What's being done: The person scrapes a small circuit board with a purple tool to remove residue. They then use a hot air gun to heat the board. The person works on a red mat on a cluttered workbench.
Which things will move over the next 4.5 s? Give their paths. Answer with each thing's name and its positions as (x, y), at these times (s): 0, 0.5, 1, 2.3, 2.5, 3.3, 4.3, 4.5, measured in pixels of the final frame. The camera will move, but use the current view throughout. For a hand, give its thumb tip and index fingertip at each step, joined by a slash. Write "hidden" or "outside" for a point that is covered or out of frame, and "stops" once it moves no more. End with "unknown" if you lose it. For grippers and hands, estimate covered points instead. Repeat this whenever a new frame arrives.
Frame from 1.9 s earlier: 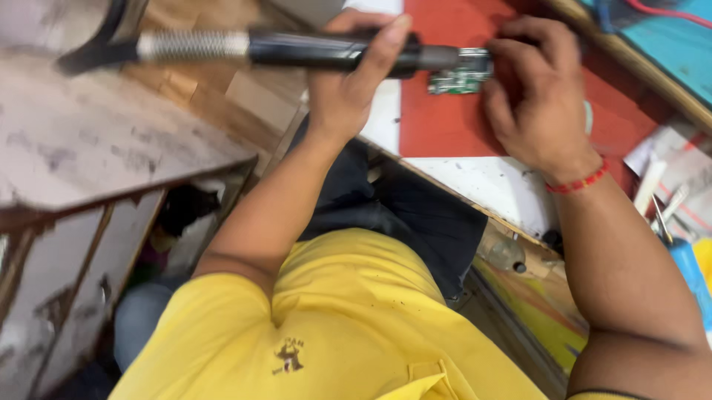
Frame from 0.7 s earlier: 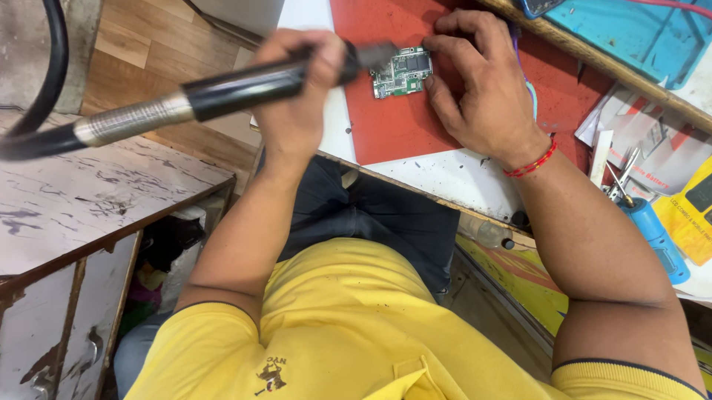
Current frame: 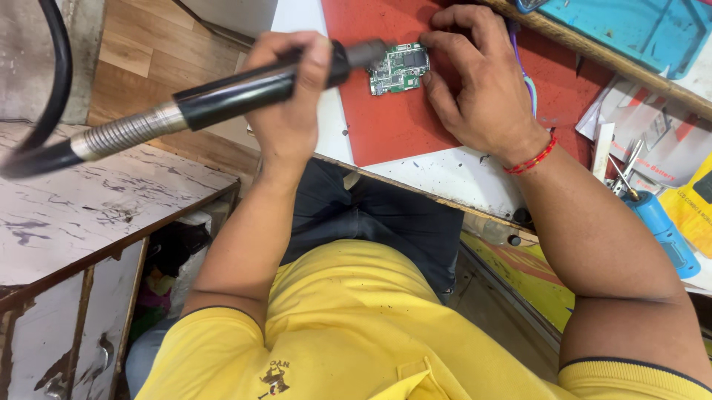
black hot air gun: (250, 90) (250, 86) (264, 92) (254, 90) (256, 93) (255, 85) (270, 99) (270, 98)
left hand: (332, 55)/(324, 44) (325, 57)/(320, 46) (342, 67)/(332, 52) (331, 54)/(321, 45) (333, 58)/(324, 47) (340, 59)/(329, 48) (346, 70)/(337, 58) (350, 73)/(340, 60)

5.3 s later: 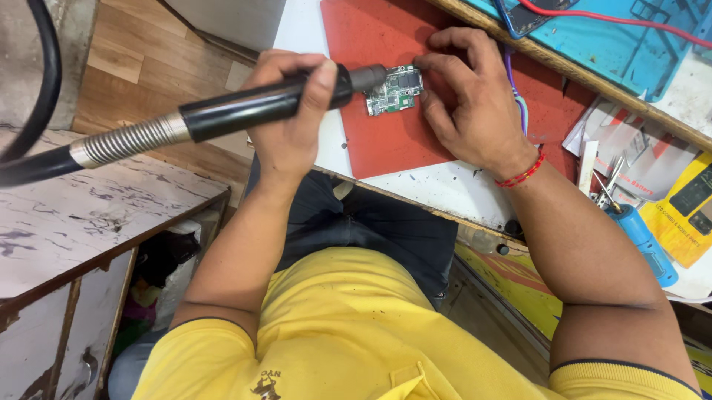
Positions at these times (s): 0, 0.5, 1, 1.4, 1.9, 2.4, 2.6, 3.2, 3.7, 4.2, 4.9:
black hot air gun: (254, 106) (259, 110) (268, 117) (257, 113) (266, 114) (269, 112) (271, 112) (265, 109) (262, 111) (245, 118) (245, 111)
left hand: (337, 80)/(326, 72) (345, 90)/(333, 76) (343, 92)/(333, 77) (342, 88)/(330, 75) (352, 94)/(337, 80) (355, 94)/(342, 77) (357, 93)/(342, 78) (352, 92)/(340, 78) (349, 95)/(337, 80) (329, 94)/(320, 80) (318, 93)/(310, 71)

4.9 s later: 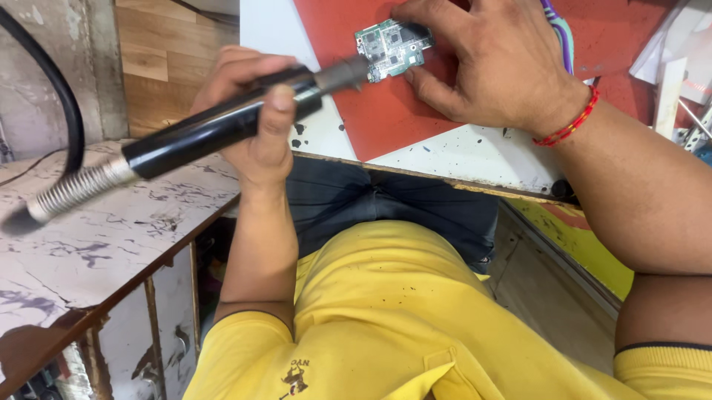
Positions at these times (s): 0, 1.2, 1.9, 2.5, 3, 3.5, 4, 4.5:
black hot air gun: (209, 128) (195, 122) (211, 128) (197, 119) (217, 127) (224, 125) stops
small green circuit board: (393, 50) (395, 53) (399, 58) (399, 48) (402, 54) (400, 76) stops
left hand: (280, 90)/(273, 61) (262, 77)/(260, 59) (290, 93)/(279, 66) (275, 82)/(272, 58) (297, 87)/(285, 63) (311, 89)/(295, 56) (314, 85)/(298, 61) (316, 82)/(300, 59)
right hand: (418, 74)/(411, 21) (424, 80)/(410, 26) (427, 82)/(413, 29) (427, 67)/(413, 19) (434, 76)/(421, 19) (450, 72)/(429, 41) (448, 68)/(431, 34) (449, 69)/(432, 35)

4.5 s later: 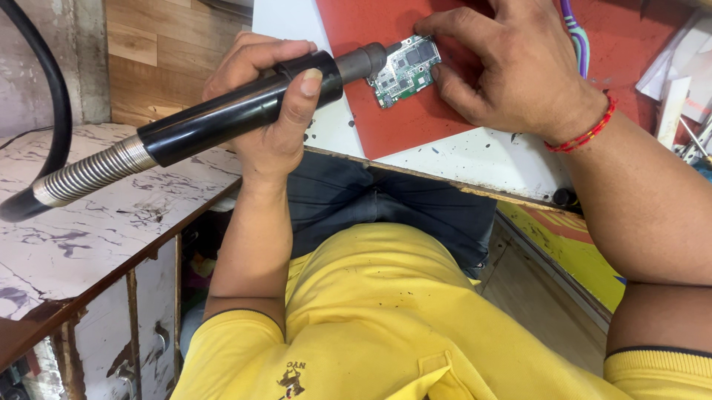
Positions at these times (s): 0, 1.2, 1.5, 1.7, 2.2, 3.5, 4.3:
black hot air gun: (225, 114) (222, 113) (218, 109) (222, 109) (218, 106) (218, 118) (208, 111)
left hand: (319, 76)/(303, 51) (314, 73)/(297, 46) (314, 81)/(299, 50) (313, 80)/(300, 51) (311, 83)/(298, 52) (302, 84)/(296, 60) (296, 82)/(291, 59)

